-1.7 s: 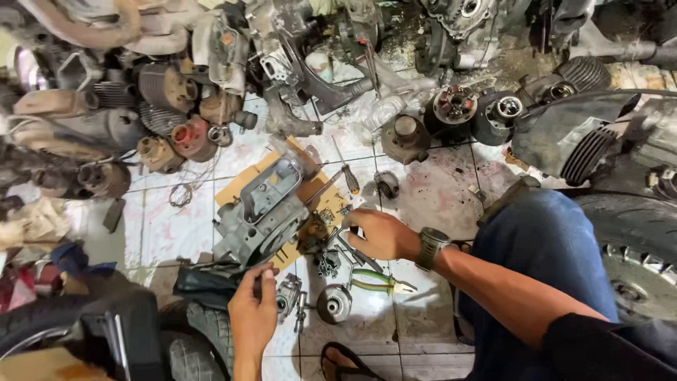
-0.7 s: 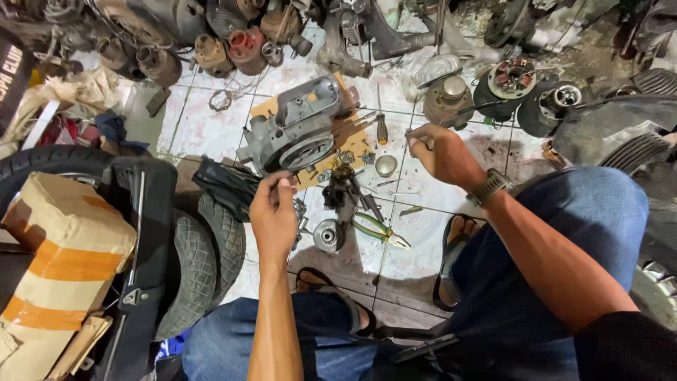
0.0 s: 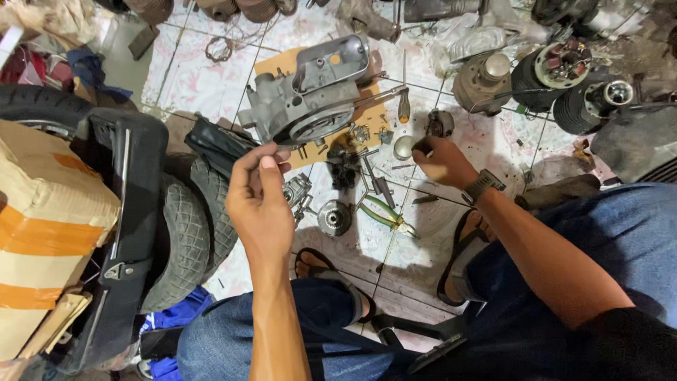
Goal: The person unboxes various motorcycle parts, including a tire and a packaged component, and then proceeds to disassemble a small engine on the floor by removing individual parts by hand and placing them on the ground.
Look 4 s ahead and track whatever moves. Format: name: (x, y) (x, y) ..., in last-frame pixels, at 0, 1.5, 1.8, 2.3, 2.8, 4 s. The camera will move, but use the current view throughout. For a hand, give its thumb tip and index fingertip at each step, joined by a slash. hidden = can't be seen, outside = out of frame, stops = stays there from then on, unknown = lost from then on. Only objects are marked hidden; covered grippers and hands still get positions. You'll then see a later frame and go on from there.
small flat grey-brown piece: hidden hidden hidden (370, 150) (406, 162) (429, 112)
left hand: (267, 160)/(275, 148) (204, 145)/(213, 142) (206, 148)/(216, 144) (374, 180)/(351, 161) (408, 182)/(402, 174) (361, 181)/(333, 181)
right hand: (412, 149)/(414, 151) (397, 177)/(402, 180) (397, 173)/(394, 164) (383, 145)/(375, 138) (425, 161)/(409, 148) (442, 102)/(443, 84)

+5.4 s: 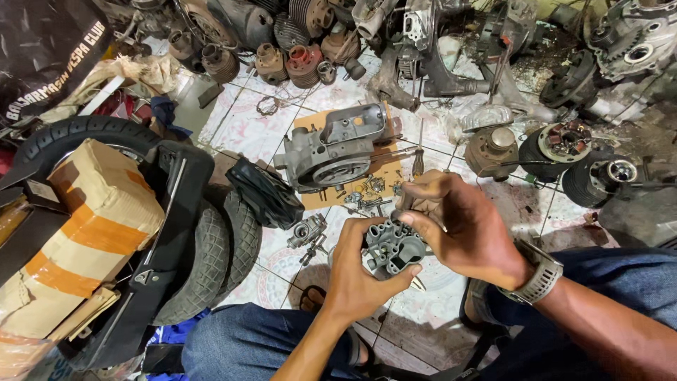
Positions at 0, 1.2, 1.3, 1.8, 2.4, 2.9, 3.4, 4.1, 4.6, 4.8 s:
grey metal carburetor body: (392, 247) (396, 252) (397, 253) (396, 253) (395, 258) (397, 262) (394, 258) (393, 254) stops
small flat grey-brown piece: (403, 205) (403, 203) (405, 203) (401, 211) (395, 226) (395, 226) (397, 222) hidden hidden hidden
left hand: (416, 266)/(385, 222) (419, 275)/(394, 227) (420, 276)/(394, 226) (418, 274)/(393, 227) (413, 279)/(391, 237) (414, 283)/(392, 241) (413, 274)/(393, 236) stops
right hand: (406, 224)/(422, 202) (409, 219)/(420, 204) (410, 219)/(420, 202) (407, 225)/(424, 218) (402, 230)/(406, 227) (403, 242)/(405, 228) (399, 243)/(396, 215) (405, 233)/(415, 228) (401, 236)/(421, 229) (410, 230)/(409, 227)

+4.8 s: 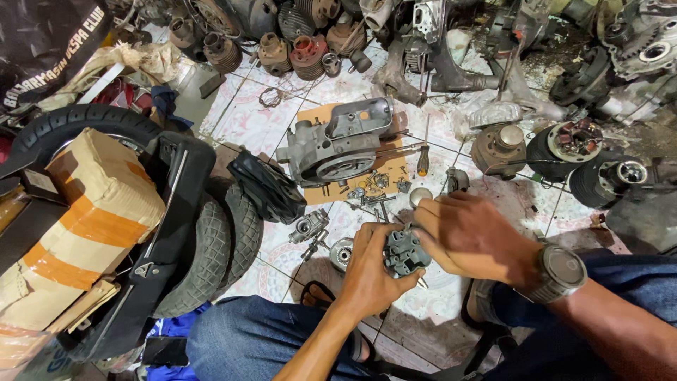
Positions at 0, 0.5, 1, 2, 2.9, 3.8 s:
right hand: (419, 229)/(417, 225) (416, 230)/(427, 224) (410, 239)/(426, 222) (406, 236)/(444, 240) (411, 233)/(417, 215) (415, 239)/(410, 230)

